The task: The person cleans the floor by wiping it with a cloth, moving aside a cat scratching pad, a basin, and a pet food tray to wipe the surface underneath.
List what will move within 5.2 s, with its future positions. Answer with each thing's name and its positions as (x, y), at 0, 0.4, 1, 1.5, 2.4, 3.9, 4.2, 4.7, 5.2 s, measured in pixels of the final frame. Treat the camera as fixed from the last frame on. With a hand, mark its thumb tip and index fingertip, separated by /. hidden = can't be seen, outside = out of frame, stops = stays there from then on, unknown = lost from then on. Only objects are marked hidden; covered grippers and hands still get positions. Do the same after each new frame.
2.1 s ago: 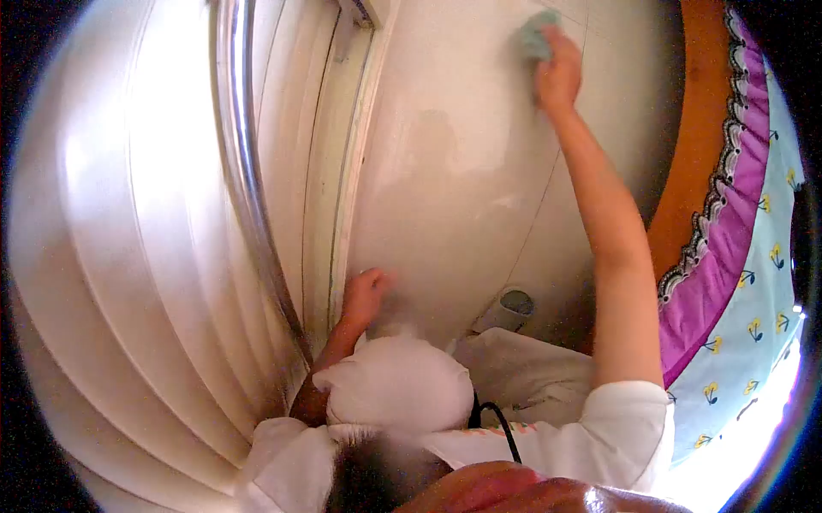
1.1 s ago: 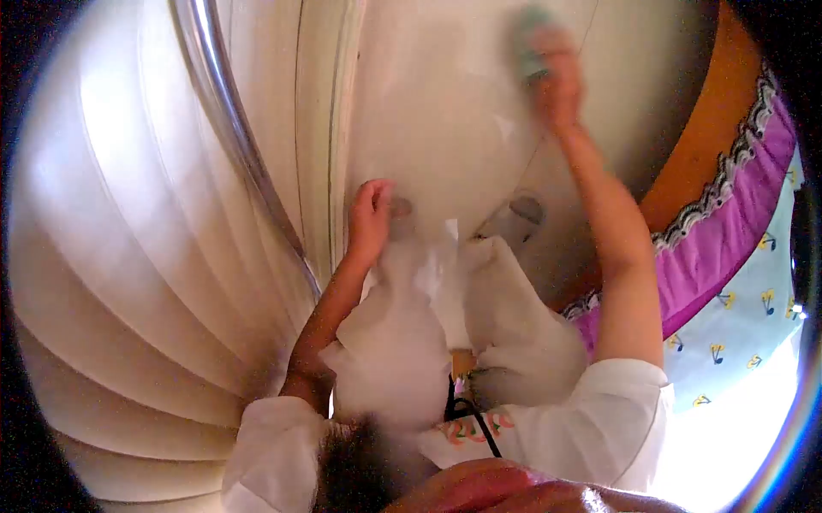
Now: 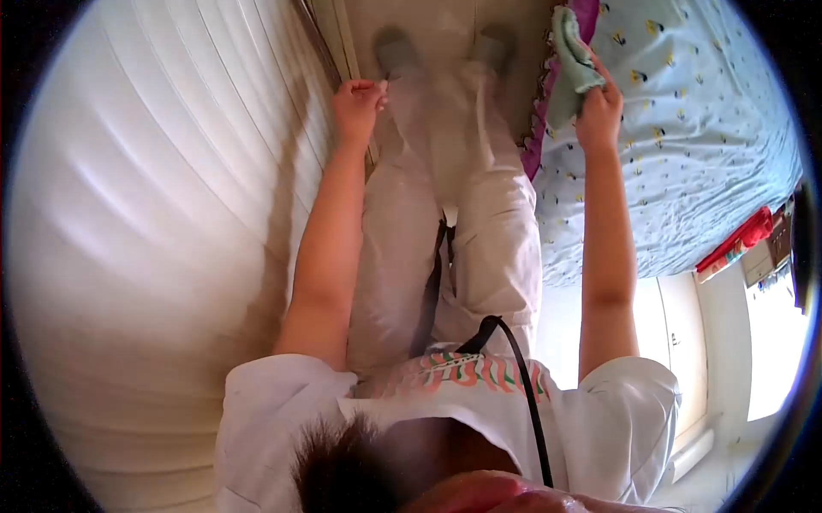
green cleaning cloth: (572, 64) (600, 125) (562, 196) (502, 213) (511, 138) (519, 3) (495, 24) (427, 68) (402, 19)
left hand: (380, 82)/(379, 86) (377, 149)/(382, 145) (379, 215)/(385, 224) (404, 283)/(408, 283) (413, 237)/(424, 239) (436, 303)/(438, 298) (415, 273)/(420, 269) (411, 266)/(418, 264) (406, 262)/(413, 260)
right hand: (587, 81)/(579, 46) (613, 134)/(610, 111) (569, 203)/(562, 179) (510, 222)/(496, 190) (510, 142)/(500, 122) (494, 2)/outside (466, 16)/(460, 2) (432, 68)/(420, 60) (387, 23)/(380, 14)

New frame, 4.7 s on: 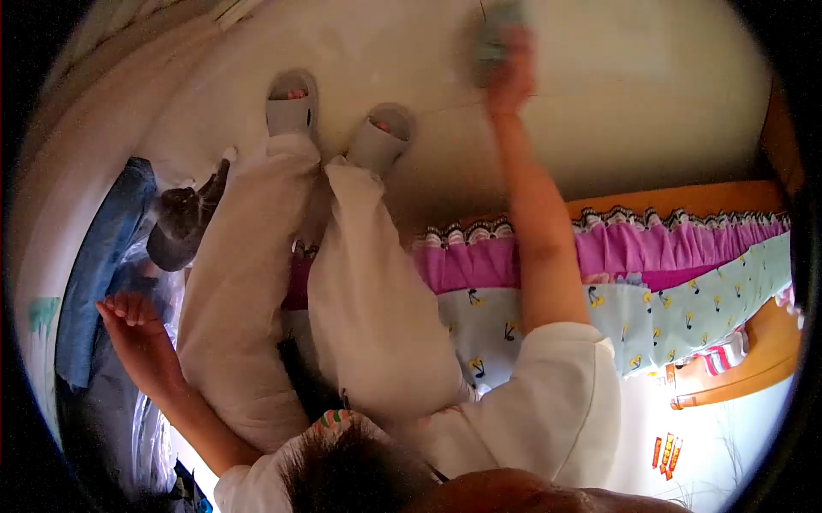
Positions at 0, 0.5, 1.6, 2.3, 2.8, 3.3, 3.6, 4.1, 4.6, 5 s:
green cleaning cloth: (498, 41) outside outside outside (361, 15) (290, 49) (453, 36) (349, 64) (509, 153) (356, 59)
left hand: (102, 305)/(118, 317) (96, 287)/(110, 297) (94, 284)/(108, 288) (94, 291)/(96, 267) (78, 270)/(91, 291) (79, 268)/(92, 292) (126, 288)/(140, 308) (118, 314)/(134, 341) (127, 308)/(139, 335) (130, 308)/(137, 331)
right hand: (505, 50)/(513, 28) outside (363, 10)/outside outside (366, 35)/(364, 14) (288, 62)/(273, 52) (467, 54)/(482, 32) (347, 81)/(326, 64) (491, 156)/(507, 155) (351, 75)/(351, 46)

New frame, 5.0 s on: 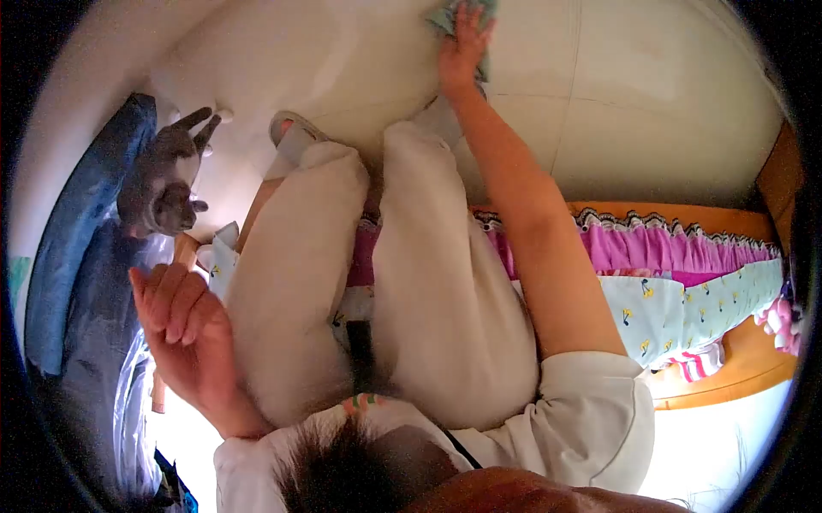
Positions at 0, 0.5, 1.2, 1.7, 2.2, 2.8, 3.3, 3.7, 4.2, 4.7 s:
green cleaning cloth: (461, 22) outside outside (224, 45) (184, 124) (204, 147) (223, 113) (237, 62) (221, 131) (220, 96)
left hand: (135, 274)/(148, 315) (125, 374)/(138, 386) (191, 68)/(194, 73) (150, 155)/(154, 153) (165, 173)/(171, 168) (209, 183)/(215, 173) (217, 171)/(219, 167) (212, 175)/(218, 169) (218, 171)/(223, 167) (234, 165)/(238, 167)
right hand: (450, 36)/(461, 8) (487, 9)/outside outside (225, 42)/(204, 30) (188, 129)/(180, 132) (211, 148)/(203, 155) (228, 116)/(211, 116) (242, 63)/(235, 52) (231, 134)/(214, 131) (225, 88)/(211, 78)

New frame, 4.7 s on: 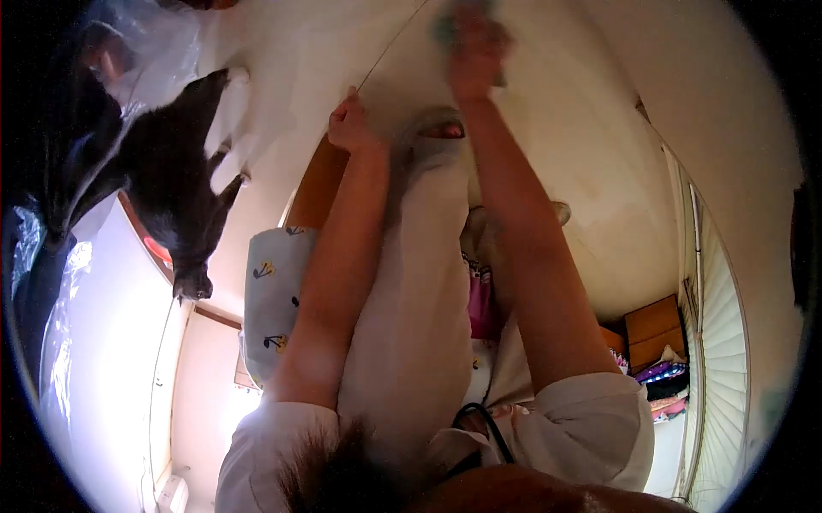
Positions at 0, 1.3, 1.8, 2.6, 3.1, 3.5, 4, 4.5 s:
green cleaning cloth: (465, 33) (631, 396) (596, 423) (633, 421) (564, 450) (488, 484) (594, 338) (576, 273)
left hand: (353, 93)/(354, 99) (164, 151)/(164, 137) (207, 231)/(210, 217) outside outside unknown
right hand: (483, 40)/(491, 17) (636, 407)/(641, 389) (597, 432)/(604, 415) (636, 425)/(641, 415) (562, 458)/(572, 442) (492, 494)/(506, 469) (598, 346)/(604, 333) (582, 273)/(588, 270)

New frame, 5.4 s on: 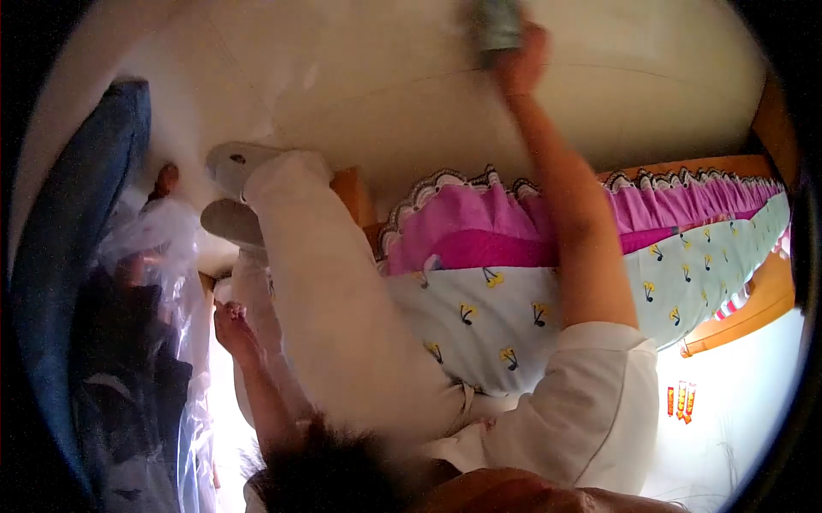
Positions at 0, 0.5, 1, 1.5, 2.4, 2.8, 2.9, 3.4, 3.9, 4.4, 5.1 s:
green cleaning cloth: (498, 28) (429, 124) (288, 77) (298, 150) outside (520, 497) (427, 487) (302, 70) (250, 84) (256, 80) (346, 21)
left hand: (217, 305)/(228, 306) (235, 294)/(239, 297) (219, 321)/(227, 324) (254, 456)/(264, 456) (360, 478)/(362, 478) (295, 469)/(297, 470) (266, 459)/(269, 457) (228, 319)/(242, 321) (224, 310)/(234, 317) (220, 319)/(230, 325) (226, 312)/(230, 316)
right hand: (501, 49)/(520, 20) (405, 145)/(424, 131) (257, 101)/(278, 68) (299, 171)/(288, 116) outside outside (424, 512)/(410, 498) (286, 75)/(287, 28) (261, 90)/(252, 75) (250, 85)/(234, 72) (362, 42)/(353, 16)

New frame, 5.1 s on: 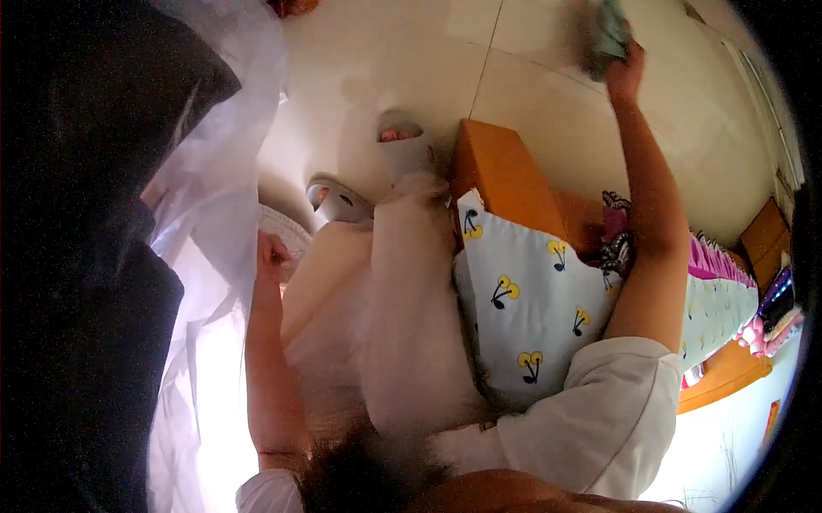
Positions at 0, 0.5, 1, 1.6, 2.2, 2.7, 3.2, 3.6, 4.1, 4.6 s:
green cleaning cloth: (609, 33) (404, 93) outside (449, 20) (429, 77) (609, 33) (648, 50) (573, 8) (498, 24) (374, 83)
left hand: (271, 243)/(275, 251) (274, 230)/(284, 247) (279, 221)/(293, 243) (279, 231)/(293, 249) (285, 223)/(299, 245) (289, 219)/(296, 236) (284, 203)/(299, 216) (293, 197)/(310, 207) (277, 230)/(295, 229) (310, 333)/(316, 336)
right hand: (612, 55)/(613, 35) (420, 101)/(400, 85) outside (485, 33)/(471, 9) (435, 90)/(405, 72) (600, 43)/(607, 45) (640, 66)/(654, 58) (578, 18)/(591, 11) (506, 48)/(507, 18) (390, 101)/(375, 75)

